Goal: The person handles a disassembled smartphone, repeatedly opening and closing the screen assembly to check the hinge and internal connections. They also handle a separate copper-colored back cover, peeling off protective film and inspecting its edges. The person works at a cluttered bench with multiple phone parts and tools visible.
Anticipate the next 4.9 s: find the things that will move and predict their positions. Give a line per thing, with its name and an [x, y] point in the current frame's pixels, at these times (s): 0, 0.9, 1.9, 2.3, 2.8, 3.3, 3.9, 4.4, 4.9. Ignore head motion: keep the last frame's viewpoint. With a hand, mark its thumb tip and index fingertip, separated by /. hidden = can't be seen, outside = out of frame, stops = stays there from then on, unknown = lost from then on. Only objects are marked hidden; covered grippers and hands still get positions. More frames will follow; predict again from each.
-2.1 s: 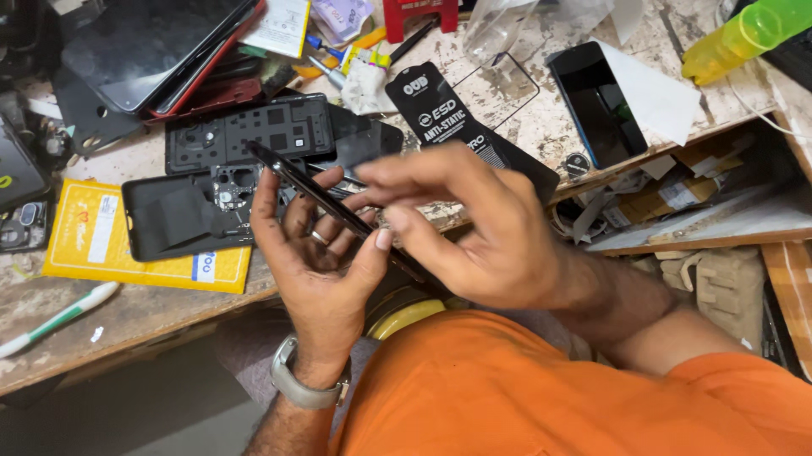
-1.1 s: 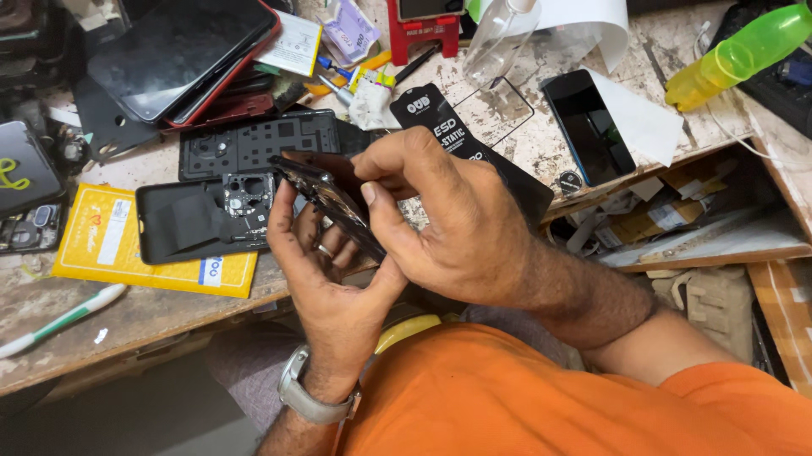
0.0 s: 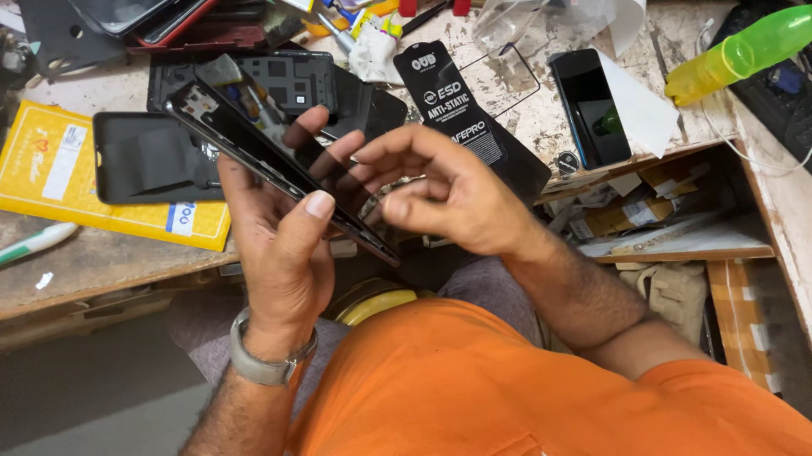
phone chassis with battery and circuit board: [277, 167] [296, 157] [306, 186] [291, 203] [276, 182] [279, 195] [276, 201] stops
copper-backed phone display panel: [298, 152] [316, 136] [369, 158] [300, 200] [221, 269] [180, 299] [165, 305] [155, 312] [156, 315]
left hand: [324, 199]/[255, 114] [334, 189]/[253, 108] [267, 149]/[277, 104] [179, 203]/[281, 119] [55, 208]/[251, 73] [94, 141]/[262, 62] [100, 149]/[263, 69] [122, 144]/[281, 73] [145, 140]/[294, 68]
right hand: [386, 208]/[367, 157] [392, 217]/[350, 116] [401, 197]/[392, 143] [369, 256]/[338, 182] [390, 417]/[362, 324] [385, 359]/[357, 355] [366, 368]/[344, 369] [362, 379]/[346, 376] [364, 385]/[352, 380]

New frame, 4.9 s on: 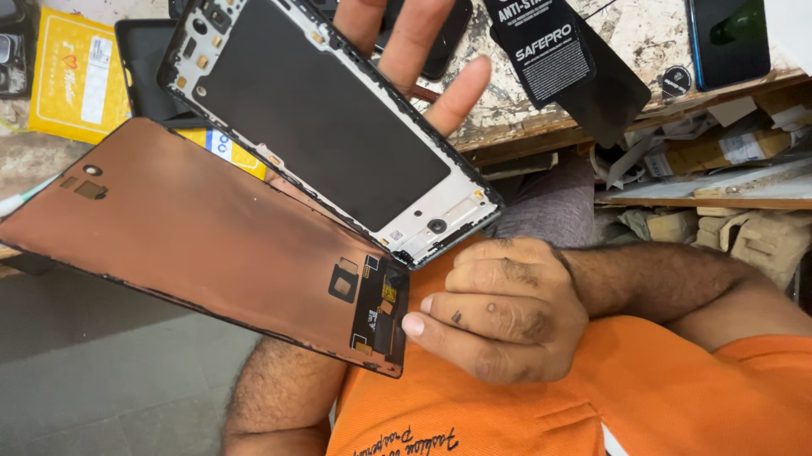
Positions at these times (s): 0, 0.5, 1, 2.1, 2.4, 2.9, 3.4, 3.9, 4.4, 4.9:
phone chassis with battery and circuit board: [332, 122] [331, 121] [342, 126] [340, 118] [330, 120] [301, 166] [279, 185] [271, 183] [337, 100] [336, 118]
copper-backed phone display panel: [213, 243] [219, 249] [235, 249] [331, 127] [321, 130] [257, 303] [244, 344] [234, 348] [315, 135] [331, 122]
left hand: [182, 35]/outside [186, 55]/outside [173, 75]/outside [184, 139]/[290, 24] [161, 156]/[279, 19] [58, 188]/outside [6, 184]/outside [3, 194]/outside [142, 195]/[265, 32] [192, 133]/[270, 2]
right hand: [430, 327]/[419, 322] [439, 333]/[429, 323] [452, 334]/[436, 324] [475, 189]/[486, 151] [456, 194]/[461, 153] [457, 350]/[473, 360] [445, 342]/[469, 388] [444, 338]/[457, 387] [470, 208]/[494, 183] [430, 247]/[446, 142]

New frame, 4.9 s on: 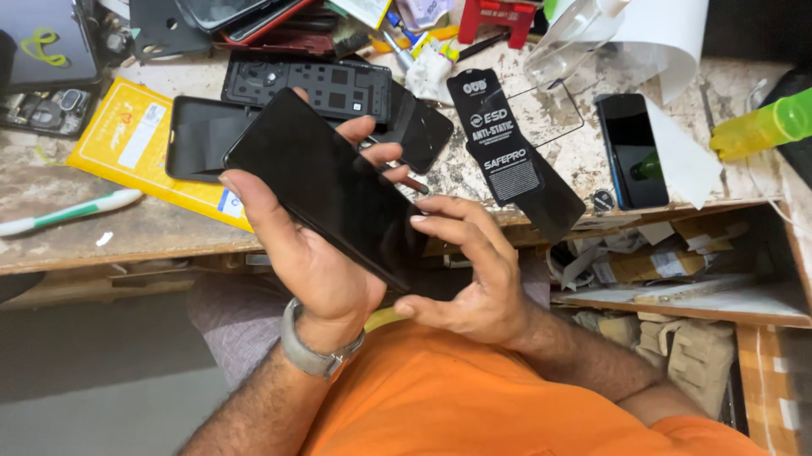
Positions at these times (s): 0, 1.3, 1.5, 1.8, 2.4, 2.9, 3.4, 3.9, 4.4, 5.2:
phone chassis with battery and circuit board: [337, 190] [383, 241] [384, 248] [366, 236] [338, 204] [358, 201] [365, 194] [387, 191] [380, 190] [368, 208]
copper-backed phone display panel: [332, 193] [377, 243] [384, 248] [365, 235] [331, 208] [337, 223] [334, 204] [354, 216] [345, 219] [340, 217]
left hand: [224, 184]/[303, 105] [259, 189]/[378, 148] [259, 183]/[392, 167] [235, 185]/[390, 146] [175, 193]/[346, 120] [190, 214]/[343, 138] [415, 227]/[307, 146] [419, 234]/[313, 147] [411, 238]/[312, 158] [386, 234]/[332, 157]
right hand: [398, 309]/[421, 221] [392, 300]/[351, 163] [421, 366]/[348, 287] [466, 232]/[470, 196] [448, 294]/[430, 245] [427, 305]/[416, 282] [435, 287]/[430, 265] [448, 249]/[437, 207] [443, 249]/[431, 216] [426, 291]/[415, 237]

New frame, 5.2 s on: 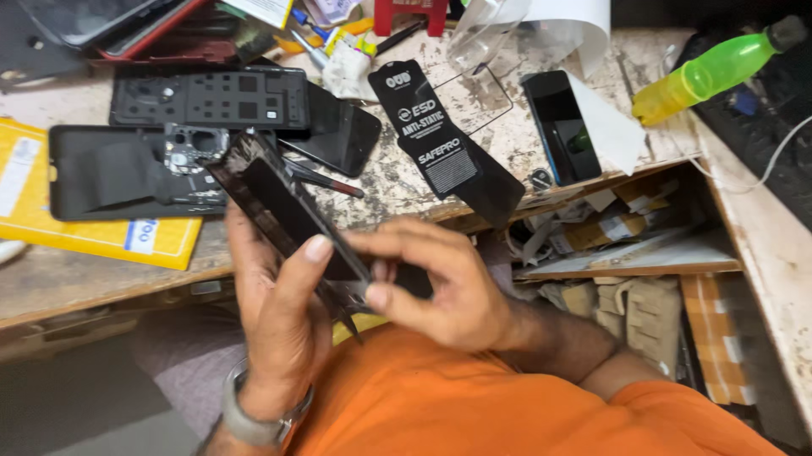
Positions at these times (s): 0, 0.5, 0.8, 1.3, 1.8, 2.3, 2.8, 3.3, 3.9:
phone chassis with battery and circuit board: [299, 222] [285, 288] [305, 294] [293, 285] [234, 247] [272, 254] [268, 255] [263, 241] [293, 223]
copper-backed phone display panel: [273, 234] hidden hidden hidden hidden hidden hidden hidden [308, 223]
left hand: [320, 245]/[257, 173] [223, 309]/[329, 187] [273, 325]/[350, 220] [261, 325]/[326, 191] [218, 287]/[250, 156] [264, 277]/[288, 166] [259, 290]/[282, 174] [228, 263]/[280, 152] [343, 237]/[257, 162]
right hand: [372, 295]/[353, 243] [374, 258]/[372, 238] [349, 264]/[349, 244] [385, 239]/[390, 226] [365, 313]/[358, 295] [367, 330]/[363, 317] [367, 313]/[369, 294] [359, 316]/[338, 279] [363, 341]/[346, 246]

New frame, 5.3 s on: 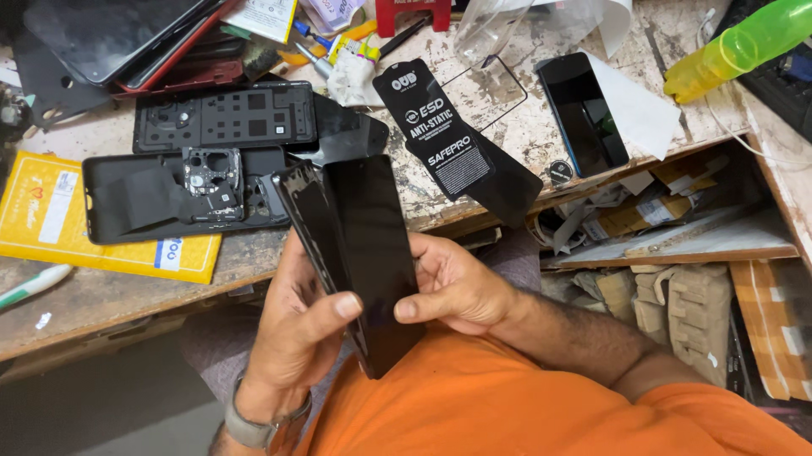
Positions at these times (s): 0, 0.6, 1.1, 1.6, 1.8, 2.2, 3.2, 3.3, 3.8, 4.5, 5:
phone chassis with battery and circuit board: [322, 253] [299, 258] [342, 224] [312, 202] [319, 190] [329, 187] [324, 189] [324, 191] [309, 195] [327, 162] [320, 158]
copper-backed phone display panel: [377, 260] [508, 194] [531, 139] [502, 148] [456, 155] [439, 157] [432, 164] [429, 166] [432, 150] [447, 140] [425, 187]
left hand: [355, 295]/[338, 199] [244, 256]/[333, 185] [354, 249]/[322, 198] [365, 255]/[318, 199] [392, 272]/[333, 203] [395, 282]/[328, 207] [395, 277]/[326, 216] [393, 278]/[327, 215] [377, 264]/[316, 212] [357, 223]/[281, 160] [329, 215]/[312, 194]
right hand: [402, 310]/[373, 256] [473, 272]/[466, 224] [496, 223]/[481, 196] [469, 239]/[463, 199] [457, 241]/[445, 163] [442, 243]/[433, 166] [438, 249]/[431, 162] [438, 248]/[430, 162] [441, 214]/[430, 170] [464, 200]/[465, 173] [495, 213]/[471, 190]

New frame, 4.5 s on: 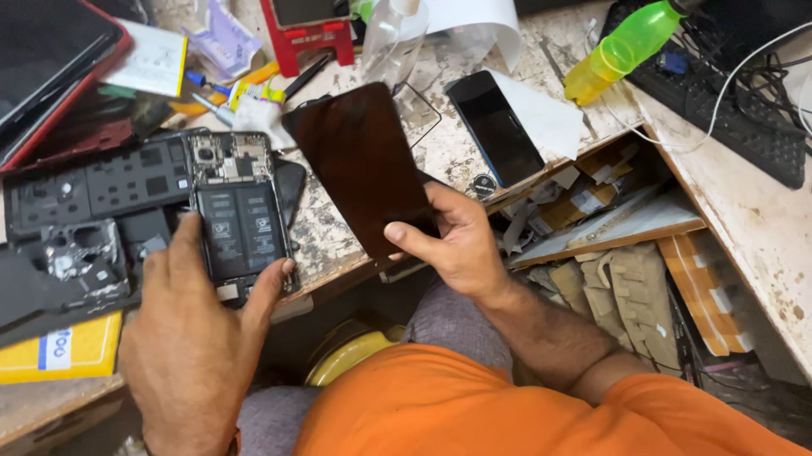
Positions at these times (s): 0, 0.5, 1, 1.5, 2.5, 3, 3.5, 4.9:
copper-backed phone display panel: [365, 171] [348, 224] [332, 238] [286, 249] [309, 291] [306, 292] [299, 294] [312, 308]
left hand: [286, 270]/[188, 219] [244, 272]/[220, 254] [332, 290]/[325, 285] [270, 296]/[276, 290] [289, 317]/[293, 316] [300, 327]/[289, 298] [291, 327]/[283, 308] [288, 332]/[296, 326]
right hand: [393, 228]/[390, 201] [425, 237]/[392, 221] [404, 255]/[373, 243] [390, 282]/[391, 242] [347, 242]/[340, 250] [337, 261]/[340, 252] [338, 260]/[338, 253] [345, 208]/[362, 214]

